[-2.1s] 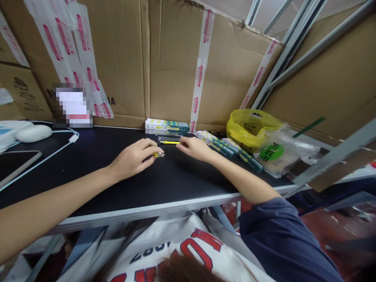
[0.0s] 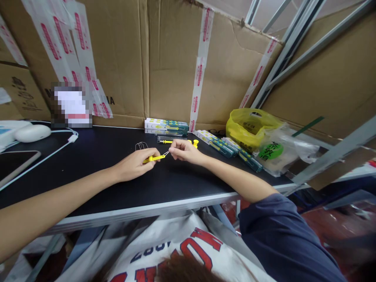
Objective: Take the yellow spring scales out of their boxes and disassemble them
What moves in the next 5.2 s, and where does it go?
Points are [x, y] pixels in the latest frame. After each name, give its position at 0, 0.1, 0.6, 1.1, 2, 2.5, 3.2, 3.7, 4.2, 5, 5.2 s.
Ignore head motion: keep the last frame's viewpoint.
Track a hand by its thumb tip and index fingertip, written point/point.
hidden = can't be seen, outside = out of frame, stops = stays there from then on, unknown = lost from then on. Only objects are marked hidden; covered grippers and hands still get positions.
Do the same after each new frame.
small metal hook: [167, 154] [167, 153] [165, 161] [163, 151] [163, 149] [162, 152] [162, 151] [162, 146] stops
left hand: [155, 162]/[158, 163] [157, 163]/[158, 163] [160, 164]/[158, 168] [159, 159]/[159, 157] [158, 160]/[159, 155] [158, 160]/[163, 147] [157, 158]/[161, 146] [157, 155]/[155, 156] [157, 156]/[153, 160] stops
right hand: [168, 150]/[174, 153] [169, 147]/[174, 152] [164, 155]/[169, 158] [162, 165]/[163, 166] [158, 160]/[161, 169] [158, 158]/[162, 171] [159, 157]/[161, 168] [160, 153]/[164, 164] [159, 155]/[165, 164] [159, 158]/[168, 164] [158, 158]/[169, 165]

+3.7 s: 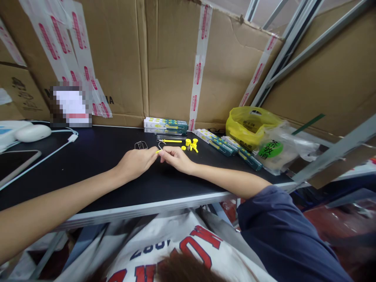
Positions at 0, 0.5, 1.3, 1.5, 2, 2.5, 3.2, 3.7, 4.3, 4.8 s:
yellow scale rod with spring: [157, 154] [157, 153] [160, 153] [159, 154] [158, 154] [157, 152] [134, 132] [136, 140] [143, 146] [152, 158]
small metal hook: [161, 145] [161, 146] [162, 147] [162, 147] [160, 150] [159, 148] [157, 166] [156, 144] hidden hidden
left hand: [156, 154]/[155, 155] [156, 155]/[153, 159] [156, 157]/[153, 158] [156, 157]/[153, 158] [155, 158]/[152, 157] [155, 155]/[151, 155] [139, 141]/[133, 143] [140, 141]/[136, 146] [145, 151]/[142, 151] [154, 163]/[156, 153]
right hand: [158, 152]/[163, 162] [158, 154]/[164, 163] [158, 157]/[168, 163] [157, 157]/[168, 164] [158, 158]/[169, 163] [158, 156]/[168, 162] [160, 165]/[170, 168] [152, 152]/[162, 157] [145, 140]/[151, 147] [158, 154]/[162, 162]

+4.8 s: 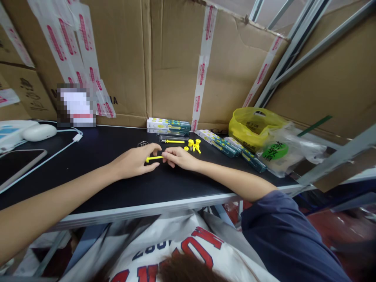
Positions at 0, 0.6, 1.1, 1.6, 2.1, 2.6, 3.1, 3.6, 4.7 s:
yellow scale rod with spring: [154, 158] [164, 156] [158, 148] [158, 148] [161, 152] [160, 155] [172, 133] [171, 137] [173, 136]
yellow plastic collar: hidden [162, 155] [169, 149] [197, 144] hidden hidden hidden hidden hidden
left hand: [157, 163]/[159, 153] [156, 157]/[156, 157] [152, 150]/[152, 150] [150, 149]/[150, 150] [151, 153]/[151, 153] [156, 156]/[156, 156] [153, 152]/[156, 151] [154, 154]/[155, 156] [154, 155]/[156, 157]
right hand: [161, 155]/[165, 163] [161, 160]/[162, 150] [166, 154]/[169, 149] [195, 147]/[197, 143] [196, 155]/[194, 152] [167, 160]/[168, 158] [179, 132]/[179, 132] [174, 136]/[177, 133] [174, 129]/[172, 122]

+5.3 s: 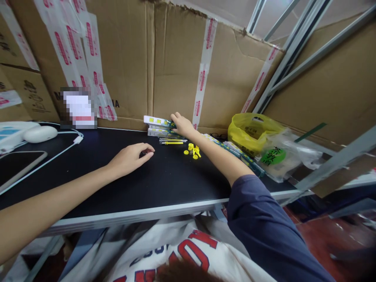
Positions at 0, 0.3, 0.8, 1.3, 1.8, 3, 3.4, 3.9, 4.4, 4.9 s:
long white and green box: [163, 122] [146, 128] [139, 144] [145, 164] [158, 150] [176, 146] [183, 154] [181, 159] [179, 160] [179, 154]
left hand: [154, 153]/[154, 152] [146, 135]/[146, 135] [134, 130]/[142, 129] [152, 172]/[160, 155] [156, 157]/[157, 145] [150, 138]/[154, 131] [158, 156]/[163, 147] [157, 164]/[165, 154] [159, 162]/[166, 154] [158, 158]/[155, 154]
right hand: [174, 129]/[171, 120] [158, 142]/[158, 129] [140, 167]/[142, 141] [174, 162]/[174, 146] [171, 164]/[171, 143] [191, 157]/[185, 146] [200, 162]/[193, 150] [199, 166]/[193, 158] [188, 169]/[185, 158] [186, 164]/[185, 157]

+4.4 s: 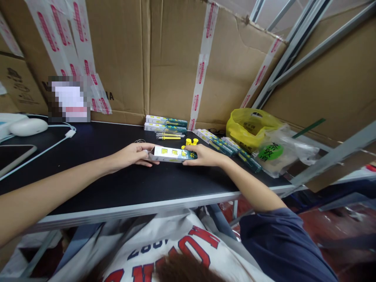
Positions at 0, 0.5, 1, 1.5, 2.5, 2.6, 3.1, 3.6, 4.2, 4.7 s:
long white and green box: [175, 154] [175, 149] [174, 149] [176, 150] [175, 157] [175, 157] [181, 148] [182, 150] [190, 140] [219, 125]
yellow spring scale with clear tube: hidden hidden hidden hidden hidden hidden [153, 148] [149, 149] [158, 138] [156, 135]
left hand: [155, 156]/[163, 149] [155, 153]/[152, 149] [153, 147]/[150, 154] [157, 154]/[157, 139] [153, 161]/[156, 153] [153, 160]/[156, 151] [138, 146]/[140, 147] [152, 153]/[148, 146] [148, 142]/[147, 138] [144, 138]/[144, 134]
right hand: [185, 164]/[183, 153] [183, 159]/[183, 152] [183, 159]/[183, 150] [184, 161]/[183, 151] [186, 162]/[185, 153] [186, 161]/[185, 152] [193, 154]/[191, 144] [192, 157]/[190, 146] [199, 148]/[197, 137] [220, 130]/[223, 124]

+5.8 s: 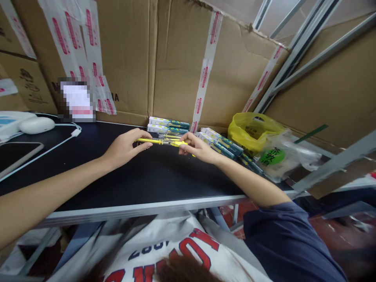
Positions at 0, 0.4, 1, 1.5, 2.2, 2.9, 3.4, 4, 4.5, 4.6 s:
yellow spring scale with clear tube: [163, 142] [161, 155] [157, 156] [159, 153] [158, 159] [160, 153] [158, 158] stops
left hand: [152, 144]/[152, 140] [159, 159]/[166, 140] [158, 158]/[164, 152] [159, 157]/[166, 149] [158, 160]/[166, 155] [158, 157]/[167, 148] [156, 159]/[162, 156] [160, 174]/[159, 157] [157, 164]/[157, 158] [157, 164]/[156, 158]
right hand: [181, 146]/[182, 144] [174, 153]/[178, 153] [173, 152]/[177, 160] [175, 150]/[179, 158] [176, 163]/[178, 161] [178, 151]/[182, 160] [176, 162]/[176, 161] [169, 169]/[169, 154] [171, 161]/[171, 154] [173, 155]/[175, 155]

